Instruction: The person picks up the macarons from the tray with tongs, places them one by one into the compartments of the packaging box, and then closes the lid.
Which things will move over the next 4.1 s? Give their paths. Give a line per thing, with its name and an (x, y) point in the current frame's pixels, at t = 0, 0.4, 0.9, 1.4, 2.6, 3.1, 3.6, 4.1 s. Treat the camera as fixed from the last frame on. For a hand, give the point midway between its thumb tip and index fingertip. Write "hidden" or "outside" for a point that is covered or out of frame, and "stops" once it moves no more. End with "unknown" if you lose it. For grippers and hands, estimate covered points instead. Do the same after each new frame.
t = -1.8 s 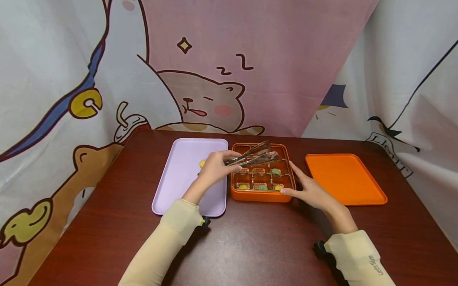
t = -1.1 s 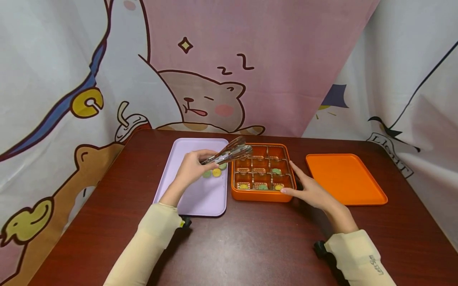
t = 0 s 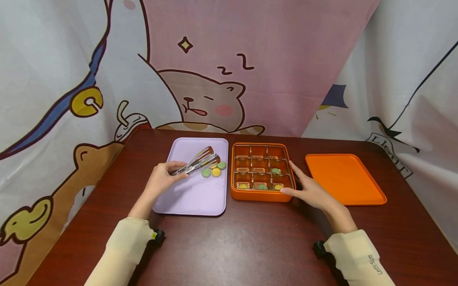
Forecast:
metal tongs: (192, 165) (186, 172) (186, 178) (185, 177) (194, 169) (204, 166) (214, 165) (227, 165)
green macaron: (206, 172) (206, 172) (206, 172) (204, 170) (214, 161) (224, 158) (234, 158) (250, 160)
left hand: (193, 171) (186, 178) (185, 183) (184, 182) (194, 174) (204, 171) (213, 170) (227, 170)

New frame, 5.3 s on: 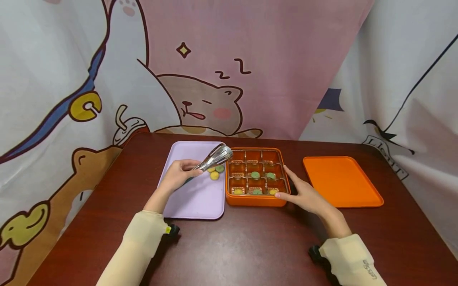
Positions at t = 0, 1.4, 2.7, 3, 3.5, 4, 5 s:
metal tongs: (204, 164) (182, 173) (200, 169) (206, 171) (212, 170) (208, 168) (191, 168)
yellow macaron: hidden (199, 162) (219, 160) (227, 161) (233, 164) (236, 175) (236, 175)
left hand: (207, 168) (182, 178) (201, 176) (207, 176) (212, 176) (209, 173) (194, 172)

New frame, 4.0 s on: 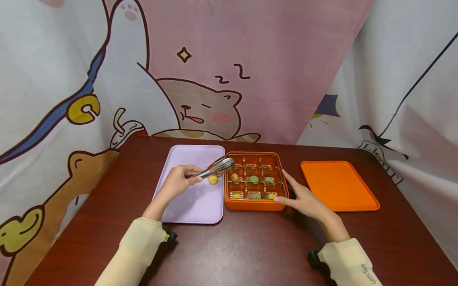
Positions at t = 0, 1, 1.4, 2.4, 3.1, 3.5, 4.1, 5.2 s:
metal tongs: (207, 172) (190, 171) (188, 173) (188, 176) (217, 161) (241, 161) (247, 164) (218, 164)
yellow macaron: (209, 172) (209, 172) (209, 172) (209, 170) (236, 151) (260, 152) (268, 158) (266, 166)
left hand: (208, 177) (193, 176) (189, 179) (189, 180) (219, 165) (241, 165) (250, 166) (222, 167)

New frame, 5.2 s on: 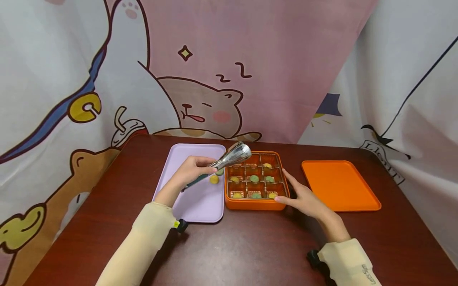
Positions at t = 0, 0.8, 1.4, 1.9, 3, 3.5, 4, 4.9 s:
metal tongs: (219, 164) (193, 177) (194, 181) (195, 184) (193, 170) (205, 164) (218, 159) (230, 159)
yellow macaron: (214, 180) (214, 180) (214, 180) (215, 177) (214, 157) (227, 152) (240, 150) (252, 151)
left hand: (223, 167) (195, 181) (195, 186) (195, 192) (195, 175) (207, 168) (219, 163) (232, 162)

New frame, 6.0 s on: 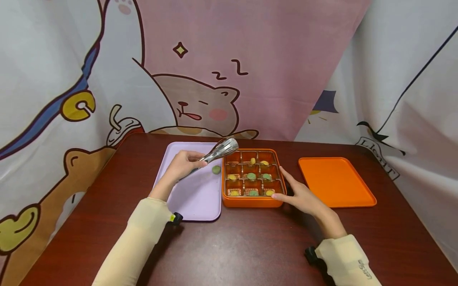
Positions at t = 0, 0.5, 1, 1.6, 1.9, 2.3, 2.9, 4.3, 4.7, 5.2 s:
metal tongs: (208, 157) (190, 168) (191, 174) (190, 167) (194, 163) (203, 162) (206, 160) (159, 175) (159, 177) (152, 182)
green macaron: (216, 169) (216, 169) (215, 168) (211, 158) (216, 153) (224, 153) (233, 163) stops
left hand: (211, 161) (192, 171) (194, 177) (192, 172) (197, 168) (205, 166) (209, 165) (160, 179) (158, 171) (171, 161)
right hand: (282, 180) (282, 180) (282, 180) (282, 180) (283, 181) (283, 180) (283, 181) (283, 181) (287, 179) (315, 173)

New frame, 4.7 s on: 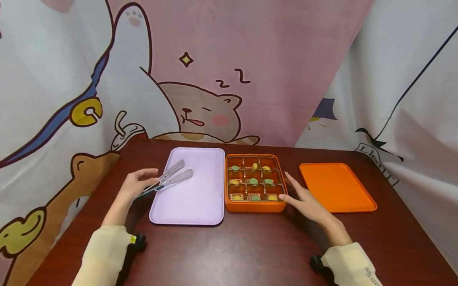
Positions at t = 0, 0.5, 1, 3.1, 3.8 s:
orange box lid: (337, 188) (337, 188) (337, 188) (320, 180) (265, 169)
left hand: (162, 175) (176, 165) (234, 157) (289, 183) (238, 157)
right hand: (288, 183) (316, 177) (358, 177) (366, 195) (303, 160)

